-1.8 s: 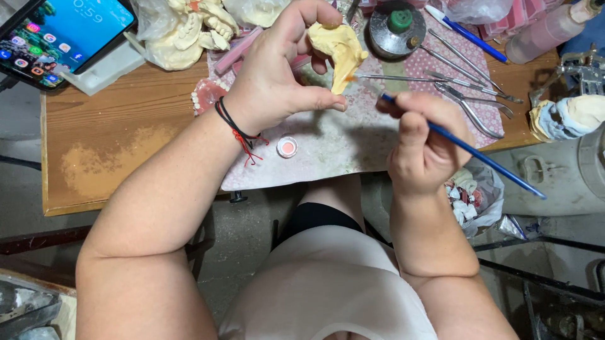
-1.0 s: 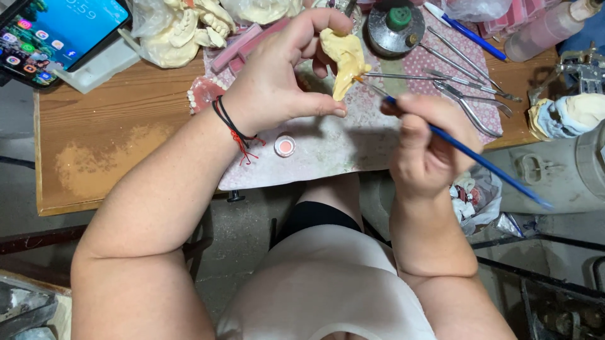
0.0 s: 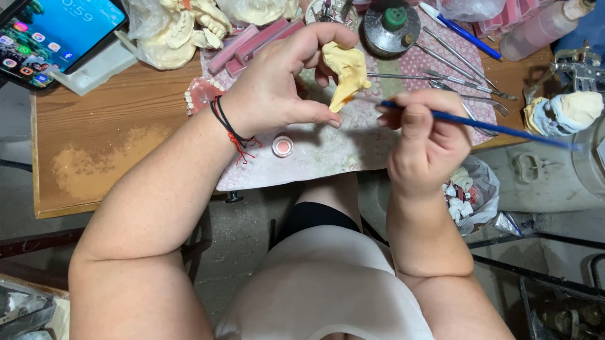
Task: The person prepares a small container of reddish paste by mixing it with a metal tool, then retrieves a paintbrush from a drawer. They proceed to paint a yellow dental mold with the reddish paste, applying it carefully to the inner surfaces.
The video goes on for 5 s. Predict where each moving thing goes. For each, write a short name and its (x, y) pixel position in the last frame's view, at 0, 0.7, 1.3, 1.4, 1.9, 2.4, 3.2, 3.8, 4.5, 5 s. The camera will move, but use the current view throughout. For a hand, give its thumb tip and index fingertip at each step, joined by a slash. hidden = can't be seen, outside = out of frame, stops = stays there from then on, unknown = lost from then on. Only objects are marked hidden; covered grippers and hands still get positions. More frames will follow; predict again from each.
yellow dental mold: (347, 73) (347, 69) (343, 89) (341, 89) (345, 82) (339, 67) (340, 66) (339, 107) (354, 89) (352, 84)
blue-handled paintbrush: (458, 120) (473, 151) (471, 136) (437, 173) (432, 138) (434, 140) (455, 140) (391, 102) (403, 103) (401, 102)
left hand: (344, 126)/(350, 44) (335, 118)/(352, 36) (317, 132)/(355, 52) (317, 130)/(355, 52) (328, 128)/(352, 48) (329, 119)/(340, 34) (325, 119)/(339, 35) (316, 143)/(358, 67) (338, 113)/(364, 61) (343, 110)/(352, 66)
right hand: (417, 111)/(402, 104) (442, 139)/(429, 124) (455, 131)/(440, 114) (421, 158)/(406, 142) (419, 136)/(419, 111) (416, 139)/(405, 120) (442, 130)/(426, 116) (356, 136)/(385, 92) (355, 123)/(403, 93) (360, 116)/(402, 93)

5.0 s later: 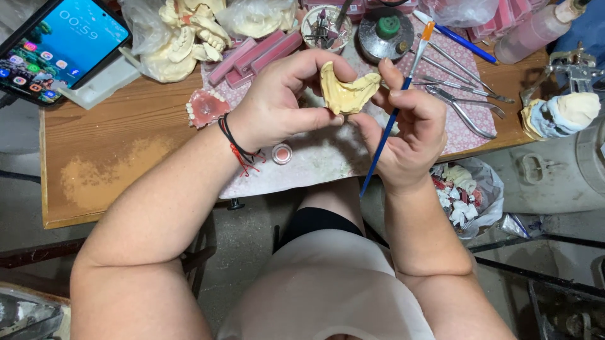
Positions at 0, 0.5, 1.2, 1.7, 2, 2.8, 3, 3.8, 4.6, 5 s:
yellow dental mold: (348, 93) (320, 40) (320, 36) (334, 72) (337, 83) (340, 90) (340, 90) (337, 89) (333, 71) (329, 70)
blue-handled paintbrush: (396, 109) (409, 151) (340, 148) (462, 104) (466, 97) (468, 105) (454, 113) (472, 109) (417, 160) (441, 161)
left hand: (339, 118)/(347, 76) (327, 76)/(319, 34) (326, 69)/(319, 26) (324, 97)/(332, 57) (324, 104)/(337, 71) (329, 111)/(342, 78) (334, 114)/(342, 79) (332, 119)/(338, 79) (334, 101)/(330, 65) (329, 99)/(325, 63)
right hand: (356, 124)/(397, 101) (367, 141)/(360, 126) (306, 152)/(305, 154) (440, 101)/(438, 94) (423, 87)/(421, 86) (411, 92)/(405, 94) (398, 98)/(392, 97) (417, 100)/(414, 95) (383, 141)/(381, 129) (404, 142)/(404, 128)

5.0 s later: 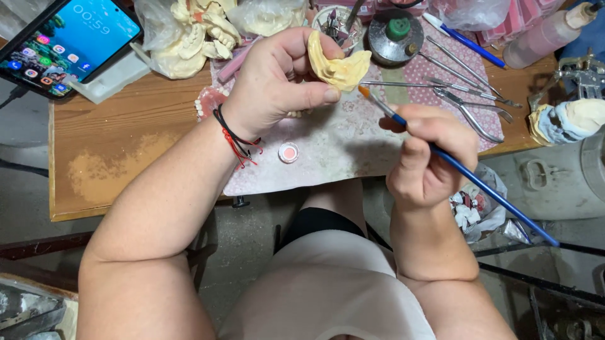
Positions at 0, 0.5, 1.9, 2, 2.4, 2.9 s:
yellow dental mold: (338, 67) (326, 42) (334, 55) (334, 56) (337, 64) (344, 70)
blue-handled paintbrush: (451, 161) (369, 141) (444, 123) (461, 122) (457, 126) (460, 151)
left hand: (338, 96)/(335, 60) (332, 73)/(324, 32) (335, 87)/(331, 48) (334, 88)/(330, 47) (332, 97)/(333, 53) (339, 104)/(342, 60)
right hand: (414, 140)/(413, 127) (335, 141)/(330, 141) (417, 116)/(410, 102) (433, 116)/(426, 102) (434, 118)/(428, 106) (422, 133)/(417, 121)

